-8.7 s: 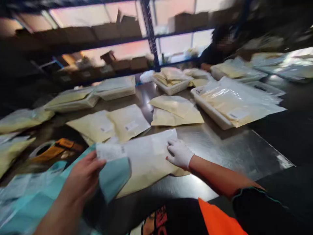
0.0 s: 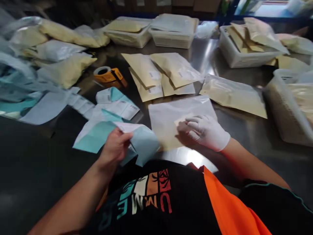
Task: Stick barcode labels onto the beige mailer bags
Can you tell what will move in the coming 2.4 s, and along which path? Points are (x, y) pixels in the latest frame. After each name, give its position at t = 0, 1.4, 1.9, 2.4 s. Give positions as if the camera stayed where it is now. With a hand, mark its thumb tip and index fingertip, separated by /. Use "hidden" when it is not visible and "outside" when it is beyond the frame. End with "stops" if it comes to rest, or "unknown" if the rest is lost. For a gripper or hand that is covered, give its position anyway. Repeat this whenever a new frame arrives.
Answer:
white barcode label: hidden (146, 141) (213, 122) (207, 121)
right hand: (186, 132)/(185, 130) (153, 140)/(154, 143) (215, 114)/(222, 115) (210, 115)/(213, 116)

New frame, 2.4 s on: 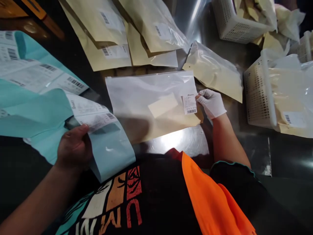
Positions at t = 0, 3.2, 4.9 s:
large beige mailer bag: (154, 104) (144, 103) (145, 12)
narrow beige mailer bag: (215, 70) (215, 70) (225, 73)
white barcode label: (190, 104) hidden (141, 30)
right hand: (193, 97)/(197, 98) (163, 133)/(161, 110) (205, 80)/(203, 79)

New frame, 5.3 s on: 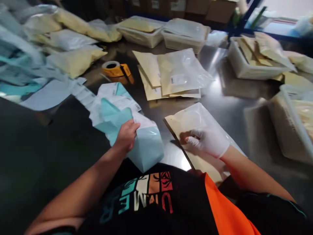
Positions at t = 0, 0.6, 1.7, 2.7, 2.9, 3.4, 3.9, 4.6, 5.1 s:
teal label backing strip: (125, 124) (126, 127) (138, 129) (134, 132) (136, 134) (134, 135) stops
white barcode label: hidden hidden (175, 156) (236, 137) (227, 154) (219, 148) (218, 146) stops
left hand: (144, 123)/(136, 127) (160, 147)/(158, 131) (158, 130)/(152, 131) (156, 147)/(152, 145) (156, 150)/(152, 148) (155, 152)/(147, 154) (152, 153)/(144, 157) (149, 154)/(146, 152) (152, 152)/(148, 153)
right hand: (185, 137)/(189, 138) (153, 126)/(153, 127) (178, 152)/(180, 156) (239, 133)/(243, 136) (232, 147)/(236, 151) (226, 145)/(229, 147) (225, 143)/(230, 145) (222, 143)/(224, 145) (218, 144)/(229, 135)

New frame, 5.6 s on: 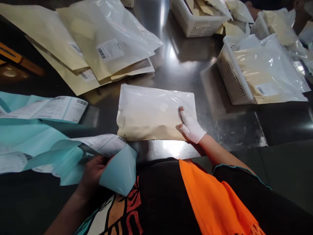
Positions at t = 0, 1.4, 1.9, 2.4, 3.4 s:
teal label backing strip: (73, 150) (34, 140) (54, 136) (57, 143) (10, 127)
narrow beige mailer bag: (156, 113) (172, 110) outside (107, 21) (107, 21)
white barcode label: hidden (187, 114) (177, 13) (98, 38) (98, 38)
left hand: (115, 158)/(113, 166) outside outside (25, 145)/(33, 167) (77, 137)/(63, 123)
right hand: (175, 126)/(178, 107) (191, 94)/(182, 97) outside (160, 75)/(164, 73) (159, 129)/(149, 115)

